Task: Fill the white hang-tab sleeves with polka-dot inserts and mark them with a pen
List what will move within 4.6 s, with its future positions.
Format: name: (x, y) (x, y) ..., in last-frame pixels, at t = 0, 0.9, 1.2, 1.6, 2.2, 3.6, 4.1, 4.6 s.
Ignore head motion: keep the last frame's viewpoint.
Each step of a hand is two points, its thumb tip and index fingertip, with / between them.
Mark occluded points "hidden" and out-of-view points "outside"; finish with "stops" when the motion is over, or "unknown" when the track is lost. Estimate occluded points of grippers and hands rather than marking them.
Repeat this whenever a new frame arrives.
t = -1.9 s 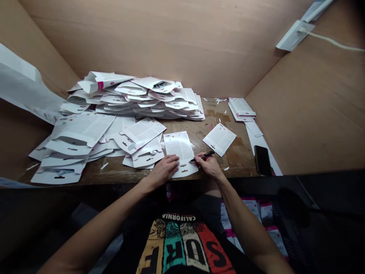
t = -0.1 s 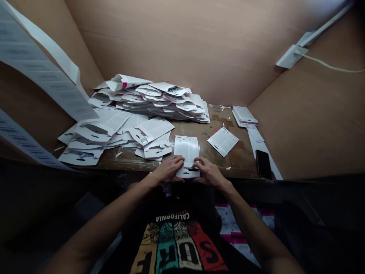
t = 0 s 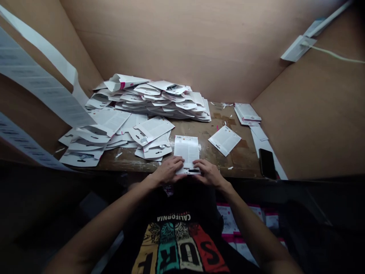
black pen: (194, 170) (224, 150) (212, 153) (211, 151) (197, 153) (227, 139) (207, 154) (203, 155)
white hang-tab sleeve: (187, 155) (220, 136) stops
white hang-tab sleeve: (152, 130) (184, 143) (188, 147) (189, 146) (188, 147) (212, 135) (228, 127) (228, 127)
white hang-tab sleeve: hidden (197, 161) (197, 161) (197, 161) (197, 161) (188, 159) (187, 150) (186, 150)
left hand: (185, 174)/(183, 169) (182, 154)/(182, 145) (190, 160)/(191, 151) (189, 161)/(191, 151) (189, 162)/(190, 152) (185, 158)/(186, 151) (187, 154)/(191, 145) (188, 154)/(191, 145)
right hand: (194, 174)/(193, 168) (221, 144)/(214, 152) (203, 150)/(203, 153) (201, 149)/(202, 153) (197, 156)/(197, 156) (222, 140)/(222, 142) (199, 152)/(200, 156) (198, 154)/(199, 158)

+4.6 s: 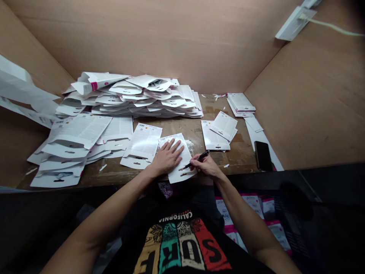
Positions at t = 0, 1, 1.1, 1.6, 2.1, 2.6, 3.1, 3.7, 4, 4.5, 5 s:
black pen: (198, 159) (190, 169) (190, 164) (190, 159) (238, 143) (192, 157) (193, 154) (183, 172) (187, 164) (194, 156) (208, 152)
white hang-tab sleeve: (178, 158) (178, 158) (177, 156) (175, 160) (228, 134) (239, 131) stops
white hang-tab sleeve: (143, 144) (143, 144) (143, 144) (143, 144) (156, 151) (168, 155) (169, 156) (171, 157) (172, 155) (173, 155) (225, 133)
white hang-tab sleeve: hidden hidden hidden hidden hidden (126, 161) (126, 161) (126, 161) (126, 161) (126, 161) (166, 159)
left hand: (182, 158)/(185, 147) (182, 184)/(178, 169) (180, 178)/(178, 169) (178, 176)/(181, 174) (151, 157)/(153, 148) (168, 163)/(169, 150) (169, 163)/(169, 151) (173, 188)/(169, 168) (173, 177)/(172, 169) (161, 169)/(167, 160) (169, 167)/(173, 161)
right hand: (192, 159)/(194, 162) (189, 177)/(187, 169) (187, 172)/(188, 165) (184, 171)/(191, 166) (233, 135)/(227, 141) (182, 156)/(185, 159) (184, 153)/(185, 160) (185, 192)/(180, 175) (183, 173)/(183, 166) (190, 157)/(194, 157) (202, 144)/(198, 154)

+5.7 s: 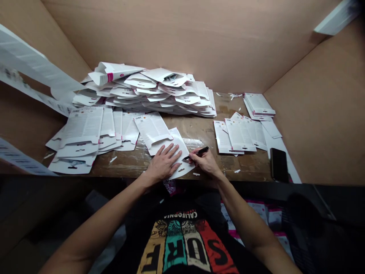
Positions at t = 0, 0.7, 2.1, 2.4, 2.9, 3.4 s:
black pen: (197, 154) (182, 163) (196, 169) (264, 138) (198, 156) (193, 154)
white hang-tab sleeve: (177, 155) (174, 156) (179, 162) (230, 133) (226, 138) (226, 138)
white hang-tab sleeve: (153, 132) (153, 132) (153, 132) (152, 136) (173, 153) (172, 153)
left hand: (180, 164)/(182, 153) (180, 173)/(177, 158) (178, 179)/(185, 171) (158, 141)/(161, 133) (175, 158)/(179, 149) (175, 158)/(180, 149)
right hand: (189, 154)/(190, 156) (185, 168)/(185, 168) (190, 172)/(196, 173) (252, 139)/(257, 146) (187, 156)/(188, 159) (186, 154)/(188, 158)

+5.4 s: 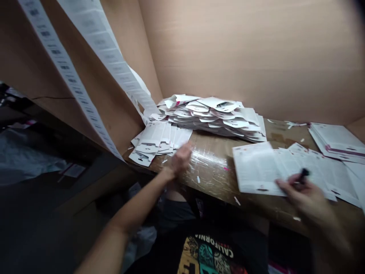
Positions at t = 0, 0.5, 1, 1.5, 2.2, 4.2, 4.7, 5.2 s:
black pen: (302, 178) (266, 177) (266, 175) (255, 183) (251, 181) (341, 185) (269, 183) (260, 181)
white hang-tab sleeve: (258, 169) (283, 156) (283, 156) (283, 156) (283, 156) hidden hidden hidden
white hang-tab sleeve: hidden (183, 157) (222, 168) (227, 172) (225, 172) (289, 157) stops
white hang-tab sleeve: hidden hidden (232, 147) (232, 147) (232, 147) (235, 164) (236, 172) (235, 171)
left hand: (187, 152)/(191, 149) (190, 148)/(186, 141) (222, 169)/(220, 157) (228, 175)/(233, 163) (228, 175)/(233, 163) (228, 168)/(232, 160) (231, 179)/(237, 173) (230, 179)/(238, 173)
right hand: (276, 181)/(289, 186) (256, 175)/(257, 180) (262, 167)/(250, 175) (241, 179)/(239, 182) (237, 179)/(237, 183) (328, 172)/(312, 181) (254, 179)/(255, 183) (250, 179)/(248, 182)

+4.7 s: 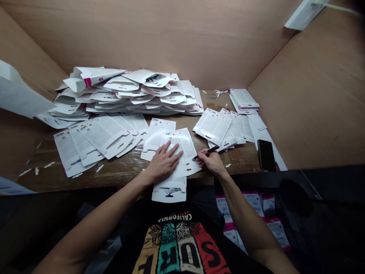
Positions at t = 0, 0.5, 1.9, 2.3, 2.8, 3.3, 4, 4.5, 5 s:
black pen: (206, 152) (201, 154) (193, 169) (195, 167) (196, 165) (194, 170) (191, 178) (212, 173) (210, 172)
white hang-tab sleeve: (183, 152) (183, 151) (184, 155) (184, 154) (185, 152) (198, 142) (219, 126) stops
white hang-tab sleeve: (170, 183) (170, 183) (170, 183) (170, 183) (170, 183) (163, 177) (176, 164) (184, 163) (184, 162)
left hand: (179, 161)/(184, 153) (178, 161)/(184, 153) (184, 177)/(183, 162) (186, 178)/(182, 168) (183, 167)/(187, 159) (174, 169)/(179, 163) (175, 174)/(183, 161) (183, 169)/(191, 152) (190, 164)/(196, 153)
right hand: (196, 154)/(198, 156) (192, 156)/(193, 158) (197, 187)/(195, 174) (197, 173)/(196, 170) (194, 166)/(201, 163) unknown

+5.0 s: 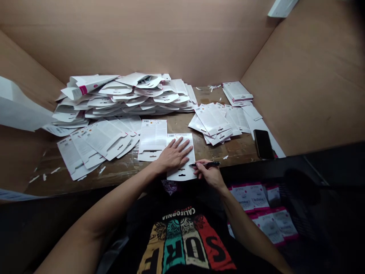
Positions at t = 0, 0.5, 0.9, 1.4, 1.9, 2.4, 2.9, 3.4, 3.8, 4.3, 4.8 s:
black pen: (206, 164) (204, 165) (205, 163) (204, 159) (189, 185) (189, 167) (236, 143) (197, 154) (196, 153) (192, 150) (192, 146)
white hang-tab sleeve: (181, 157) (181, 157) (181, 157) (182, 157) (180, 157) (179, 151) (203, 137) (216, 125) stops
white hang-tab sleeve: (153, 139) (153, 139) (153, 139) (153, 139) (153, 139) (153, 139) (147, 147) (170, 154) (170, 153) (170, 155) (170, 157)
left hand: (188, 159)/(193, 148) (188, 158)/(193, 148) (188, 158)/(191, 147) (188, 157)/(190, 146) (184, 159)/(183, 152) (178, 167)/(179, 164) (154, 159)/(160, 153) (171, 164)/(176, 155) stops
right hand: (196, 163)/(195, 164) (193, 165)/(192, 165) (195, 162)/(195, 163) (194, 163)/(195, 168) (190, 196)/(189, 186) (193, 165)/(192, 164) (218, 146)/(221, 142) (187, 154)/(189, 157) (184, 155)/(187, 157) (183, 153)/(186, 157) (184, 156)/(188, 161)

